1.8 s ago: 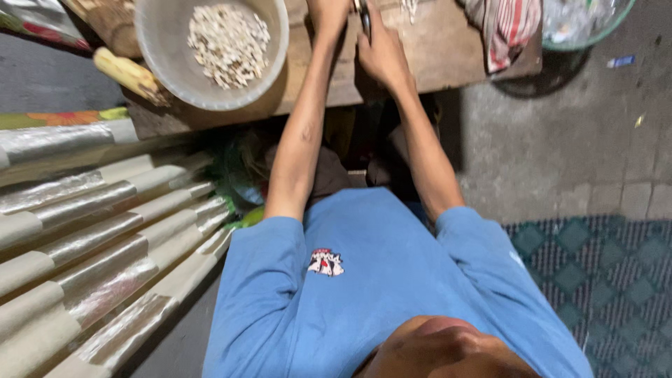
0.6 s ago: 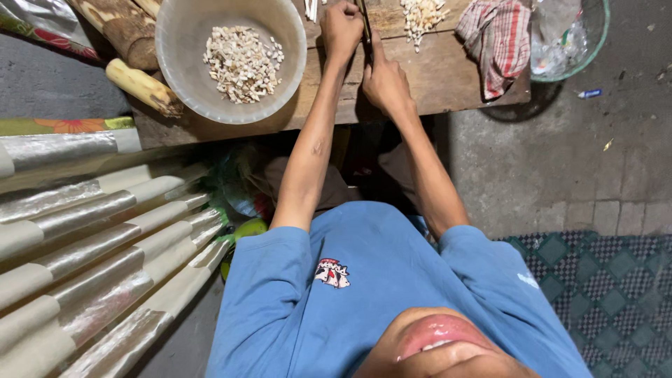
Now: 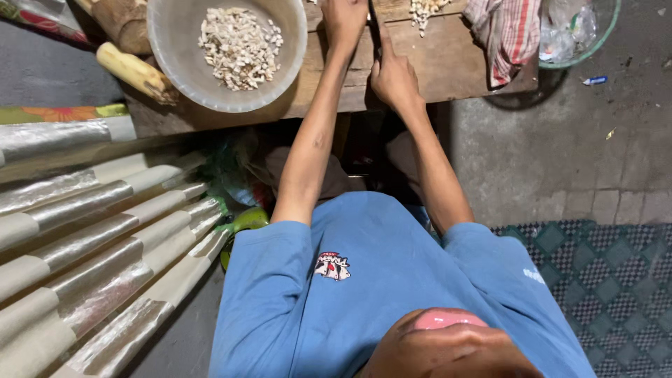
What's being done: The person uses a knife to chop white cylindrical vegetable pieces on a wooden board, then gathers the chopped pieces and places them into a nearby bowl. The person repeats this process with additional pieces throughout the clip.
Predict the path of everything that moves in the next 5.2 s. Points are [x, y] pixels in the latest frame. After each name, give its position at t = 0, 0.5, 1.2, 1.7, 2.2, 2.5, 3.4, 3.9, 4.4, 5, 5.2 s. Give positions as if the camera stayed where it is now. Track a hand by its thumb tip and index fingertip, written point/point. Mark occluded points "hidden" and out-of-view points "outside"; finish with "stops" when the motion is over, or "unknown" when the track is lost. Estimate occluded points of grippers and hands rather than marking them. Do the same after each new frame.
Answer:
dark-bladed knife: [375, 26] [386, 35] [401, 32] [394, 28] [397, 29] [397, 29] [385, 15] [392, 13] [394, 5] outside outside
thin pale vegetable strip: hidden hidden hidden hidden hidden hidden hidden hidden [371, 7] [387, 4] [389, 3]
left hand: outside/[353, 4] outside/[342, 12] [350, 1]/[357, 1] [362, 14]/[365, 13] [355, 17]/[357, 18] [341, 8]/[339, 20] [349, 5]/[344, 26] [364, 16]/[366, 14] [369, 23]/[368, 17] [370, 18]/[368, 9] [370, 18]/outside
right hand: [381, 67]/[387, 23] [385, 69]/[393, 27] [393, 57]/[405, 19] [376, 47]/[386, 27] [380, 47]/[389, 24] [381, 45]/[387, 27] [367, 29]/[386, 12] [376, 29]/[393, 1] [371, 28]/[384, 11] [384, 29]/[400, 8] [381, 29]/[401, 8]

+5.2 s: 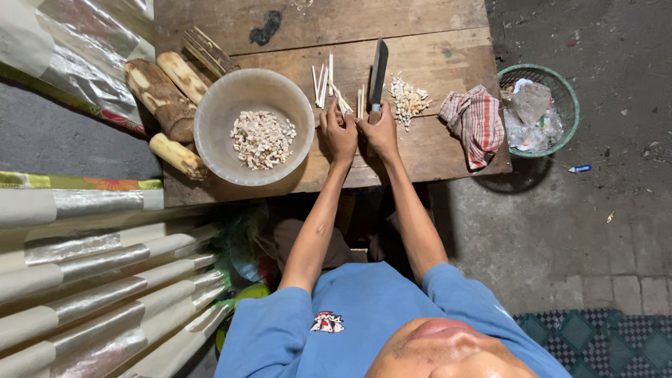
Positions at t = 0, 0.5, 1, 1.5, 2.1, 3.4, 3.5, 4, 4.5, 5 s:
dark-bladed knife: [377, 89] [379, 98] [389, 115] [387, 115] [377, 120] [368, 113] [369, 114] [365, 113] stops
thin pale vegetable strip: [362, 102] [367, 103] [355, 110] stops
left hand: [348, 112]/[339, 100] [364, 114]/[363, 113] [355, 116]/[349, 112] stops
right hand: [358, 119]/[372, 104] [367, 126]/[376, 113] [387, 140]/[391, 126] [385, 141]/[390, 125] [382, 141]/[387, 128] [377, 140]/[379, 114] [370, 124]/[372, 101] [367, 126]/[370, 102] [364, 121]/[366, 109] [364, 131]/[367, 106]

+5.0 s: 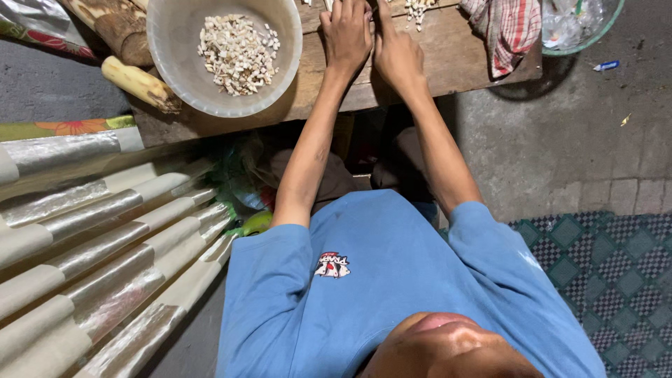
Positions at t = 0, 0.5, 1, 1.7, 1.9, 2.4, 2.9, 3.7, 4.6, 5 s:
dark-bladed knife: [376, 16] [373, 8] [374, 13] [374, 13] [373, 23] [369, 26] [379, 19] [406, 22] [384, 13] [387, 23]
thin pale vegetable strip: hidden hidden hidden hidden hidden hidden hidden outside [372, 8] [368, 10]
left hand: [367, 17]/[365, 12] [367, 21]/[362, 17] [359, 28]/[363, 19] [362, 24]/[361, 21] [360, 22]/[361, 20] [361, 25]/[360, 21] [368, 22]/[368, 4] [333, 7]/[327, 5] [360, 15]/[358, 10] [358, 16]/[355, 9]
right hand: [378, 38]/outside [377, 34]/outside [381, 44]/[387, 4] [375, 31]/outside [381, 57]/[385, 19] [377, 54]/[381, 14] [383, 46]/[390, 8] [406, 52]/[418, 17] [392, 48]/[400, 13] [394, 58]/[400, 17]

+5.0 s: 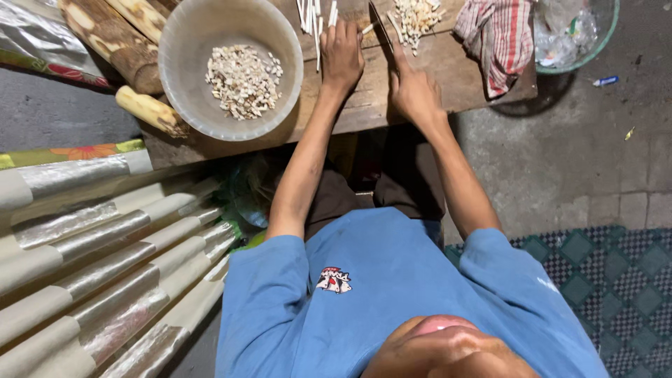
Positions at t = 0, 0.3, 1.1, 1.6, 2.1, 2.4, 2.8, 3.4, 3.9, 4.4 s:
dark-bladed knife: [385, 39] [379, 24] [384, 31] [388, 46] [386, 40] [380, 27] [382, 22] [376, 19] [377, 29] [377, 36]
thin pale vegetable strip: [368, 28] [369, 29] [374, 35] [383, 26] [383, 26] [379, 36] [380, 26] [376, 36] stops
left hand: [358, 34]/[355, 28] [359, 37]/[357, 32] [366, 41]/[363, 32] [371, 36]/[368, 27] [372, 35]/[369, 28] [373, 43]/[372, 33] [371, 38]/[371, 29] [371, 39]/[371, 31] [371, 39]/[367, 32] [369, 35]/[364, 31]
right hand: [394, 71]/[398, 33] [383, 45]/[386, 7] [390, 66]/[399, 30] [396, 81]/[400, 48] [388, 73]/[391, 35] [384, 61]/[389, 21] [386, 61]/[390, 20] [386, 60]/[389, 22] [385, 66]/[387, 27] [383, 70]/[385, 30]

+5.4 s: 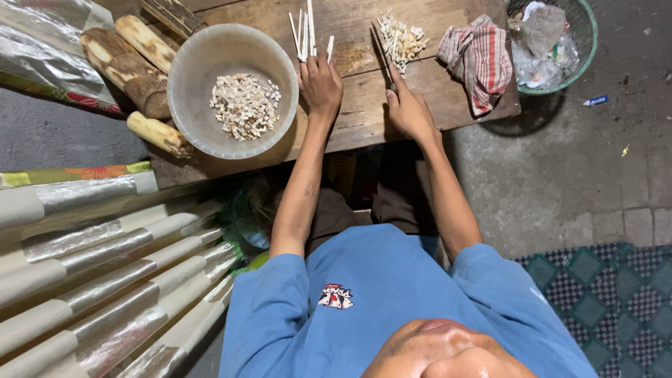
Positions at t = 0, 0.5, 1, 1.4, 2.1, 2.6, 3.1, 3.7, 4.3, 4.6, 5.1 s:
dark-bladed knife: [384, 61] [377, 67] [359, 52] [359, 59] [352, 60] [345, 52] [366, 62] [357, 58] [352, 69] [351, 65] [369, 61]
short white vegetable strip: [330, 48] [356, 56] [356, 55] [357, 58] [350, 61] [346, 66] [349, 64] hidden hidden hidden hidden
slender white vegetable strip: [317, 65] [317, 65] [317, 65] [317, 65] [317, 65] [317, 65] [317, 65] [353, 64] [345, 65] [345, 61] hidden
left hand: [330, 65]/[326, 56] [349, 67]/[346, 60] [351, 63]/[352, 56] [351, 65]/[353, 57] [340, 70]/[346, 56] [343, 68]/[340, 58] [344, 67]/[342, 58] [349, 66]/[345, 62] [345, 65]/[343, 61] [346, 66]/[342, 62] [318, 68]/[310, 55]
right hand: [388, 94]/[393, 63] [383, 100]/[387, 67] [369, 86]/[369, 53] [369, 84]/[368, 52] [362, 85]/[360, 52] [359, 84]/[358, 53] [374, 89]/[376, 60] [368, 86]/[371, 55] [360, 89]/[357, 56] [357, 86]/[356, 55] [375, 90]/[378, 67]

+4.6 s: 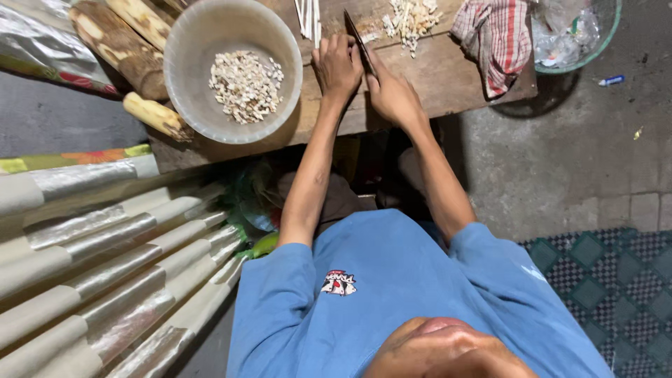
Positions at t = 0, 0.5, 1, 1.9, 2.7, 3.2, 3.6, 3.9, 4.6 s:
dark-bladed knife: [360, 46] [380, 42] [374, 43] [374, 40] [371, 30] [381, 36] [379, 41] [369, 41] [363, 42]
thin white vegetable strip: hidden [308, 19] [357, 40] [360, 32] [361, 34] [363, 37] [365, 32] hidden hidden
left hand: [354, 46]/[350, 41] [323, 47]/[315, 32] [339, 54]/[343, 42] [349, 43]/[350, 38] [354, 45]/[348, 41] [352, 45]/[348, 42] [359, 38]/[355, 36] [360, 38]/[357, 33] [356, 40]/[353, 38]
right hand: [366, 71]/[366, 35] [386, 75]/[390, 49] [382, 72]/[387, 43] [384, 68]/[384, 42] [381, 56]/[383, 30] [389, 63]/[392, 35] [387, 71]/[389, 42] [376, 64]/[378, 36] [370, 68]/[372, 39]

